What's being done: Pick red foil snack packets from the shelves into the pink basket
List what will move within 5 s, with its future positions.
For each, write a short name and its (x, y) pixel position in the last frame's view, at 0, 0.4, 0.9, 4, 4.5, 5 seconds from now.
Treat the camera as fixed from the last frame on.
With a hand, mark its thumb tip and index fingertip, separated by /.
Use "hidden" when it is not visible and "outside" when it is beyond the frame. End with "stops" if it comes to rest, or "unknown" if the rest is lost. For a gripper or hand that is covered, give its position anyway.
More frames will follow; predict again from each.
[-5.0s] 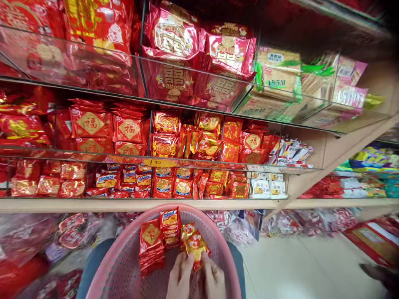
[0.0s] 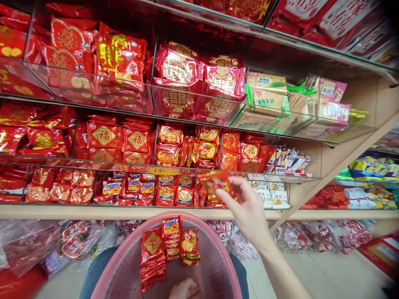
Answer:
red and gold foil snack packet: (217, 184) (193, 239) (191, 235) (188, 236) stops
left hand: (195, 281)/(194, 274) (188, 275)/(191, 271) (186, 269)/(189, 266) (191, 262)/(190, 256) (192, 258)/(190, 257) (191, 265)/(189, 262)
right hand: (219, 191)/(222, 184) (197, 236)/(198, 239) (192, 233)/(195, 232) (202, 253)/(193, 230) stops

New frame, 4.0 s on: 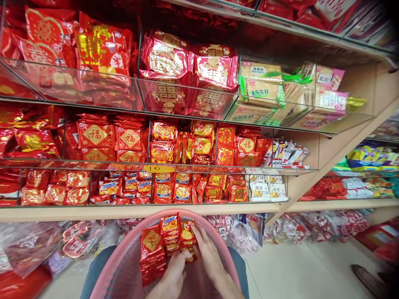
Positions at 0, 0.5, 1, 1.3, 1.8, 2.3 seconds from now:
left hand: (191, 258)/(189, 251) (191, 253)/(190, 252) (191, 260)/(189, 258) (188, 272)/(191, 272) (166, 220)/(166, 212) (173, 193)/(178, 185)
right hand: (202, 248)/(192, 226) (202, 249)/(193, 226) (201, 251)/(192, 227) (204, 256)/(194, 228) (205, 252)/(209, 235) (202, 250)/(211, 230)

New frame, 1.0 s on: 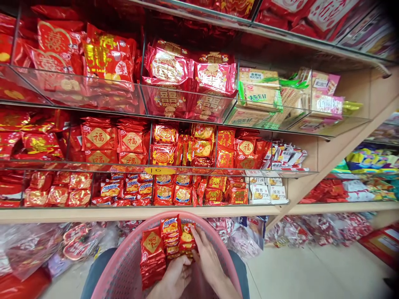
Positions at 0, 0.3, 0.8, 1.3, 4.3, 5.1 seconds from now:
red foil cracker packet with blue lettering: hidden hidden hidden hidden (197, 192) (189, 262)
left hand: (191, 262)/(189, 260) (188, 274)/(191, 274) (166, 222)/(166, 213) (174, 194)/(178, 187) (197, 196)/(193, 206) (174, 273)/(183, 252)
right hand: (201, 253)/(192, 229) (204, 258)/(195, 230) (205, 254)/(209, 237) (202, 252)/(211, 232) unknown

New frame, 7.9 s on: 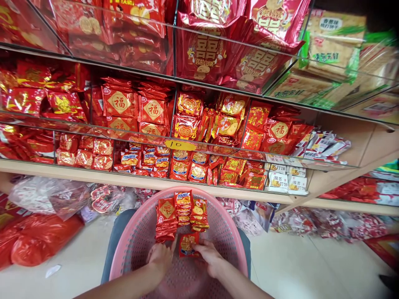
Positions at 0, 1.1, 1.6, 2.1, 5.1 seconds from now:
red foil cracker packet with blue lettering: (189, 244) hidden (181, 238) stops
left hand: (162, 257)/(177, 236) (165, 276)/(168, 271) (167, 273)/(173, 261) (165, 271)/(169, 260) (194, 258)/(193, 250)

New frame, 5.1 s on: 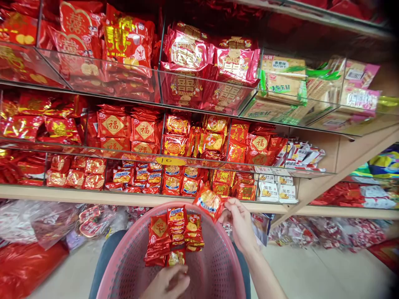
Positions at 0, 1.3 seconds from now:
red foil cracker packet with blue lettering: (210, 202) (177, 260)
left hand: (188, 282)/(187, 273) (173, 272)/(171, 270)
right hand: (224, 203)/(225, 208) (184, 272)/(180, 260)

